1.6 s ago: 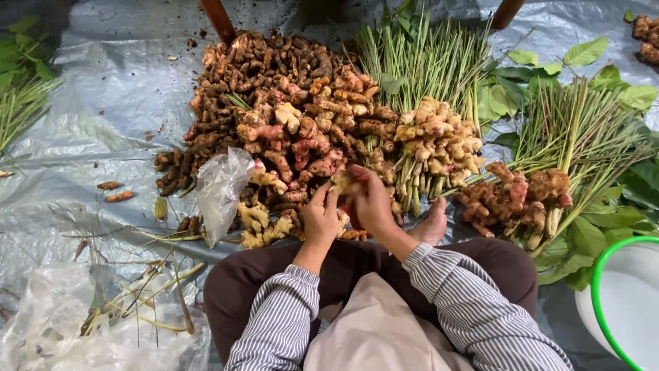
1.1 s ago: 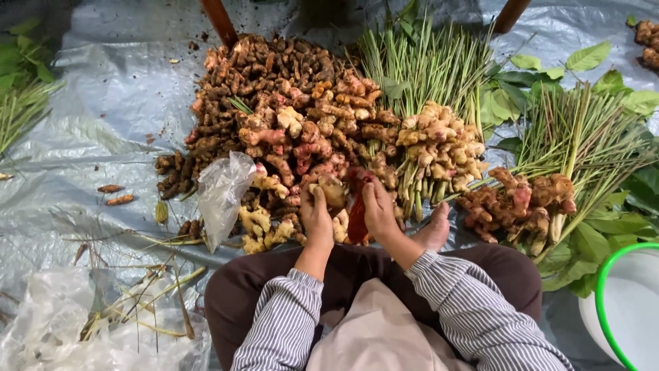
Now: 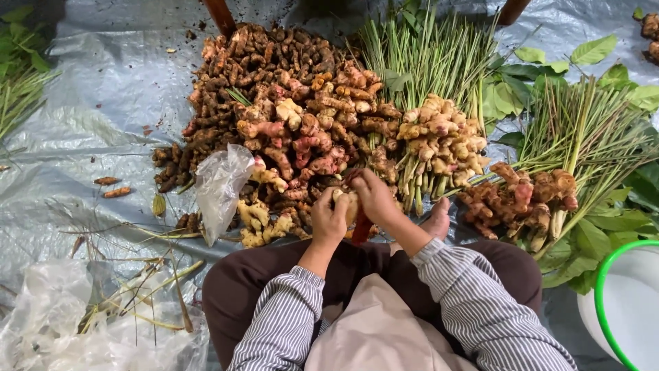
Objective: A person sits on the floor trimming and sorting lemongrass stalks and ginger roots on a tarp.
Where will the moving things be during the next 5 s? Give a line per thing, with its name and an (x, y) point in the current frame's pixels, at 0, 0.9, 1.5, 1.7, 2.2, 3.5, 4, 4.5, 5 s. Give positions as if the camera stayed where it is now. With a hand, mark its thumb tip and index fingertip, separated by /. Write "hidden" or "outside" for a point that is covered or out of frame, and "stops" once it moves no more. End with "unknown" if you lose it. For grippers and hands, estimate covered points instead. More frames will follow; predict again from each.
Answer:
red cloth: (360, 216) (355, 212) (368, 205) (367, 190) (366, 222) (344, 191) (366, 195) (354, 201) (355, 197)
pale ginger piece: (345, 203) (338, 194) (354, 193) (336, 190) (355, 202) (333, 197) (342, 191) (332, 191) (333, 192)
left hand: (347, 192)/(351, 198) (333, 186)/(341, 187) (356, 187)/(355, 179) (323, 181)/(333, 189) (353, 190)/(353, 205) (339, 184)/(326, 174) (326, 186)/(339, 192) (328, 186)/(337, 190) (329, 185)/(337, 195)
right hand: (348, 182)/(350, 183) (359, 183)/(348, 174) (386, 170)/(375, 175) (379, 160)/(359, 168) (359, 182)/(357, 185) (344, 193)/(337, 173) (380, 156)/(362, 163) (352, 189)/(354, 169) (351, 191)/(353, 172)

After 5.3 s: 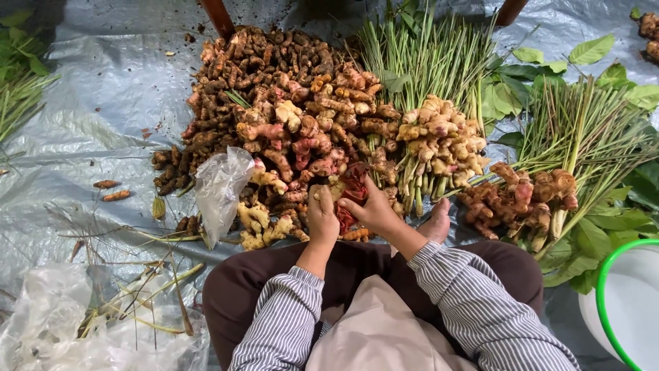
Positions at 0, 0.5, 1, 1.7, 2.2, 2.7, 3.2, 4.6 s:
red cloth: (352, 193) (376, 188) (369, 194) (354, 191) (357, 192) (362, 215) (342, 204) (365, 201)
pale ginger piece: (329, 193) (345, 194) (348, 197) (331, 191) (336, 188) (350, 196) (328, 197) (343, 200)
left hand: (323, 186)/(332, 194) (341, 189)/(343, 197) (354, 195)/(348, 195) (331, 187)/(340, 193) (335, 184)/(335, 196) (347, 197)/(347, 210) (326, 186)/(333, 189) (338, 192)/(326, 168)
right hand: (341, 204)/(349, 176) (393, 166)/(385, 166) (366, 178)/(378, 160) (346, 189)/(352, 173) (348, 183)/(355, 172) (358, 179)/(360, 179) (341, 193)/(342, 169) (381, 166)/(358, 176)

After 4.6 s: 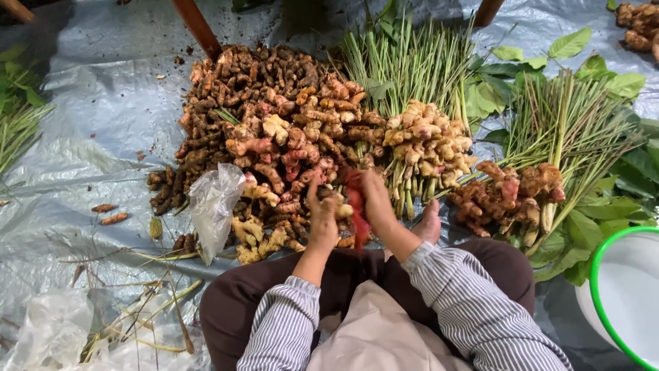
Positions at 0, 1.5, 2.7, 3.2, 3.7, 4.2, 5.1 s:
red cloth: (355, 204) (390, 227) stops
pale ginger piece: (335, 204) (337, 205) (359, 184) hidden hidden hidden hidden
bunch of pale ginger roots: hidden (422, 124) (415, 128) (408, 135) (383, 138) (380, 150) (434, 119)
left hand: (329, 197)/(317, 175) (337, 207)/(336, 198) (355, 180)/(340, 177) (364, 148)/(382, 155) (379, 158)/(357, 136) (371, 173)/(360, 143) (331, 202)/(328, 186)
right hand: (368, 170)/(348, 180) (407, 159)/(401, 116) (410, 153)/(407, 122) (403, 155)/(413, 114) (386, 157)/(397, 137) (394, 177)/(391, 159) (454, 116)/(431, 108)

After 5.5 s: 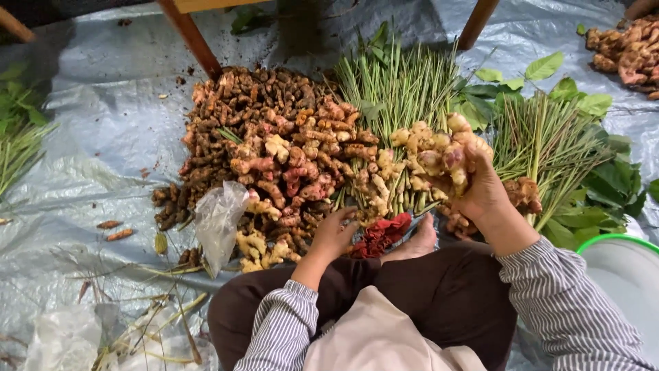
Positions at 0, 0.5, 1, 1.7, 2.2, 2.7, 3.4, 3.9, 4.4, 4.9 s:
bunch of pale ginger roots: (453, 155) outside outside outside outside hidden hidden hidden hidden hidden
bunch of pale ginger roots: hidden hidden hidden hidden hidden hidden (422, 137) (436, 123) (365, 152) (355, 172)
left hand: (358, 224)/(356, 208) (367, 218)/(369, 204) (368, 217)/(373, 200) (370, 213)/(372, 198) (367, 216)/(370, 199) (367, 211)/(370, 196) (358, 161)/(362, 156) (371, 167)/(374, 166) (376, 147)/(366, 144) (346, 166)/(346, 162)
right hand: (471, 137)/(458, 150) (472, 7)/(468, 4) outside outside outside unknown

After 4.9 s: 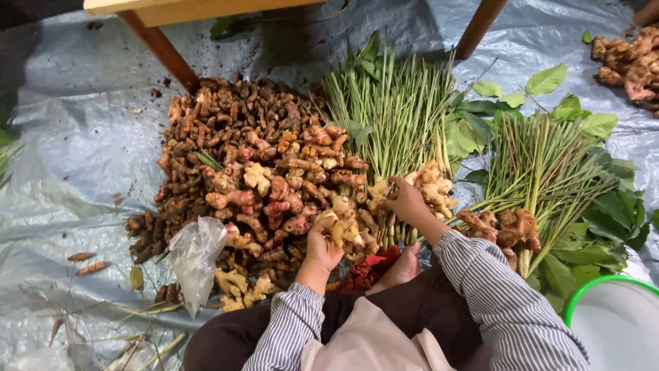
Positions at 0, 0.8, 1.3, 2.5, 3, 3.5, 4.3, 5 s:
bunch of pale ginger roots: (341, 223) (340, 209) (354, 197) hidden hidden hidden hidden hidden
bunch of large pale ginger roots: hidden hidden (508, 255) (508, 255) (508, 255) (508, 255) (431, 191) (423, 192)
left hand: (331, 216)/(331, 210) (319, 206)/(326, 205) (342, 201)/(346, 201) outside outside unknown
right hand: (378, 204)/(387, 179) (396, 203)/(407, 175) (359, 210)/(367, 171) outside outside outside (425, 173)/(435, 151) (410, 223)/(407, 184)

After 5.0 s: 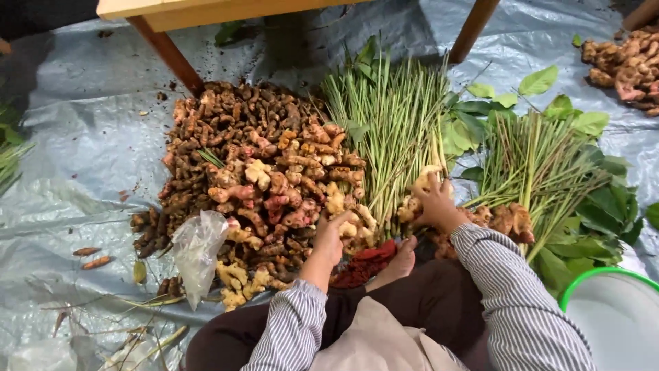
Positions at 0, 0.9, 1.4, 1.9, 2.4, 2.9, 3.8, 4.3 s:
bunch of large pale ginger roots: (422, 193) (362, 205) (356, 207) (351, 204) (348, 203) (341, 197) (368, 191) (357, 194)
left hand: (345, 216)/(332, 211) (353, 189)/(369, 199) (345, 210)/(347, 205) (338, 207)/(342, 203) (334, 204)/(339, 200) (331, 198)/(333, 191) (356, 194)/(324, 185) (343, 194)/(325, 186)
right hand: (409, 223)/(406, 185) (363, 238)/(351, 188) (397, 181)/(398, 160) (413, 206)/(438, 180) (421, 200)/(435, 188) (422, 205)/(436, 197) (401, 181)/(380, 167) (355, 204)/(362, 193)

